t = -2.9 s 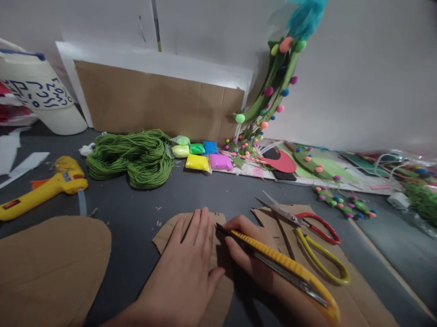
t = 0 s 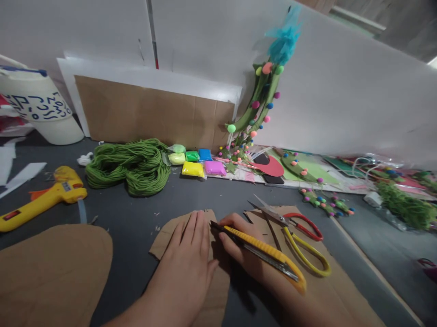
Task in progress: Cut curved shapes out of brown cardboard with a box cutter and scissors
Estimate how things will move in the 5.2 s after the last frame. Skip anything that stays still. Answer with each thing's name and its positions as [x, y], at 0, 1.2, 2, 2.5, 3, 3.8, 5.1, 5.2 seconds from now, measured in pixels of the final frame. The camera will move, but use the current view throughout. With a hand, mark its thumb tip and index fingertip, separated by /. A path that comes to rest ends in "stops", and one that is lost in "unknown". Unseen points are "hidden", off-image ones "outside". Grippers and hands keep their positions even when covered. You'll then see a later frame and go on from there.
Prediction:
yellow box cutter: [260, 251] [263, 255] [265, 251] [268, 254] [266, 251] [260, 242] [265, 244] [264, 245]

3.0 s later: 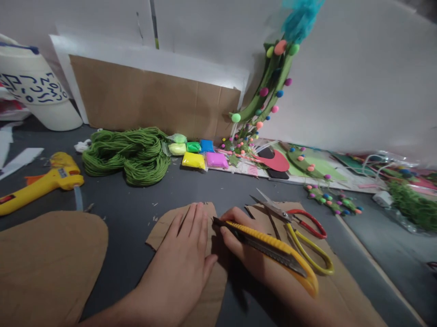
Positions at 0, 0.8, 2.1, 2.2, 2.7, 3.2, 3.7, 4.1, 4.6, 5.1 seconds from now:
yellow box cutter: [267, 247] [261, 237] [266, 240] [265, 240] [290, 235] [299, 222] [295, 223] [273, 235] [267, 233] [264, 238]
curved brown cardboard piece: [202, 252] [203, 249] [203, 248] [204, 247] [204, 246] [204, 238] [205, 242] stops
left hand: [217, 249]/[209, 215] [217, 246]/[210, 211] [214, 248]/[209, 212] [212, 248]/[210, 213] [208, 242]/[208, 210] [206, 245]/[206, 209] [207, 248]/[207, 214] [202, 248]/[210, 215] [201, 246]/[211, 214] [211, 245]/[210, 214]
right hand: [223, 228]/[222, 229] [223, 221]/[221, 221] [224, 223]/[222, 223] [223, 224]/[221, 224] [244, 213]/[241, 211] [256, 202]/[250, 207] [252, 202]/[248, 208] [233, 221]/[232, 218] [229, 220]/[227, 220] [225, 222]/[225, 225]

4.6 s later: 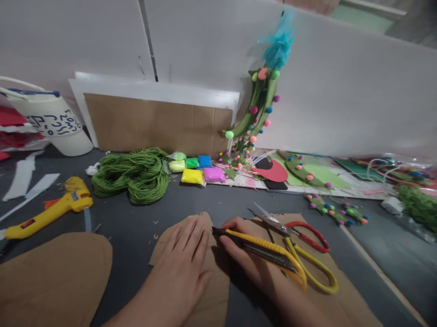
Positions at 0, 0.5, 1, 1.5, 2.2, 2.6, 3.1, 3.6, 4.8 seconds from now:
yellow box cutter: [261, 249] [259, 254] [259, 255] [263, 258] [262, 266] [265, 264] [266, 265] [255, 253] [261, 254]
left hand: [201, 262]/[209, 229] [210, 261]/[209, 230] [216, 264]/[209, 230] [214, 265]/[209, 230] [214, 265]/[209, 230] [216, 267]/[208, 230] [213, 263]/[208, 229] [209, 260]/[205, 227] [219, 266]/[208, 226]
right hand: [224, 236]/[223, 237] [222, 238]/[222, 241] [221, 238]/[222, 241] [222, 239]/[223, 244] [221, 241]/[223, 246] [224, 241]/[224, 245] [224, 242]/[225, 247] [219, 239]/[220, 241] [221, 239]/[221, 242]

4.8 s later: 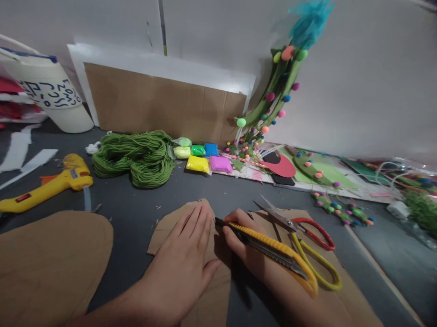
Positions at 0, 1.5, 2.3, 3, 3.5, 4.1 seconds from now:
yellow box cutter: [268, 248] [272, 259] [271, 265] [278, 270] [266, 248] [269, 257]
left hand: [222, 256]/[212, 216] [212, 255]/[212, 215] [222, 255]/[213, 216] [222, 261]/[212, 217] [219, 256]/[209, 218] [223, 262]/[210, 219]
right hand: [225, 229]/[226, 232] [227, 234]/[227, 237] [226, 236]/[227, 241] [231, 240]/[233, 250] [225, 231]/[226, 236] [225, 233]/[225, 235]

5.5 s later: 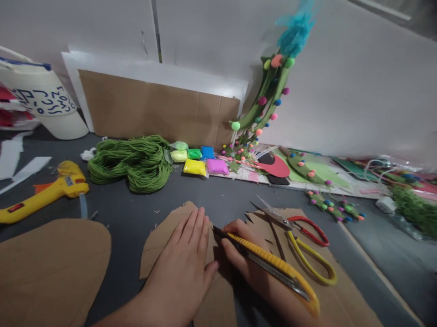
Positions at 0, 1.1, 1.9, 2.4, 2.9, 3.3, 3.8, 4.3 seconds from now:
yellow box cutter: [268, 263] [273, 276] [273, 263] [275, 270] [275, 262] [273, 260] [277, 274] [278, 275]
left hand: [220, 255]/[209, 220] [213, 254]/[209, 219] [222, 263]/[211, 223] [221, 266]/[211, 223] [223, 263]/[209, 222] [227, 267]/[212, 223] [225, 271]/[211, 224] [224, 271]/[211, 224]
right hand: [225, 239]/[225, 241] [227, 248]/[231, 256] [228, 238]/[228, 243] [229, 243]/[230, 250] [228, 239]/[229, 244] [228, 239]/[229, 244] [229, 246]/[230, 250] [231, 248]/[232, 255]

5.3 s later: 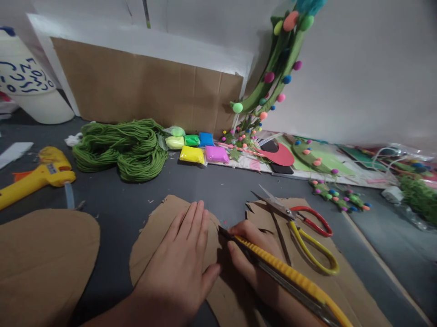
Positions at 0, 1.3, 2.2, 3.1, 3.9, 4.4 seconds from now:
yellow box cutter: [285, 274] [285, 275] [274, 258] [273, 264] [277, 271] [282, 272]
right hand: [231, 242]/[233, 248] [234, 244]/[233, 251] [223, 232]/[223, 235] [221, 238]/[221, 240] [226, 242]/[225, 244] [226, 245]/[228, 250]

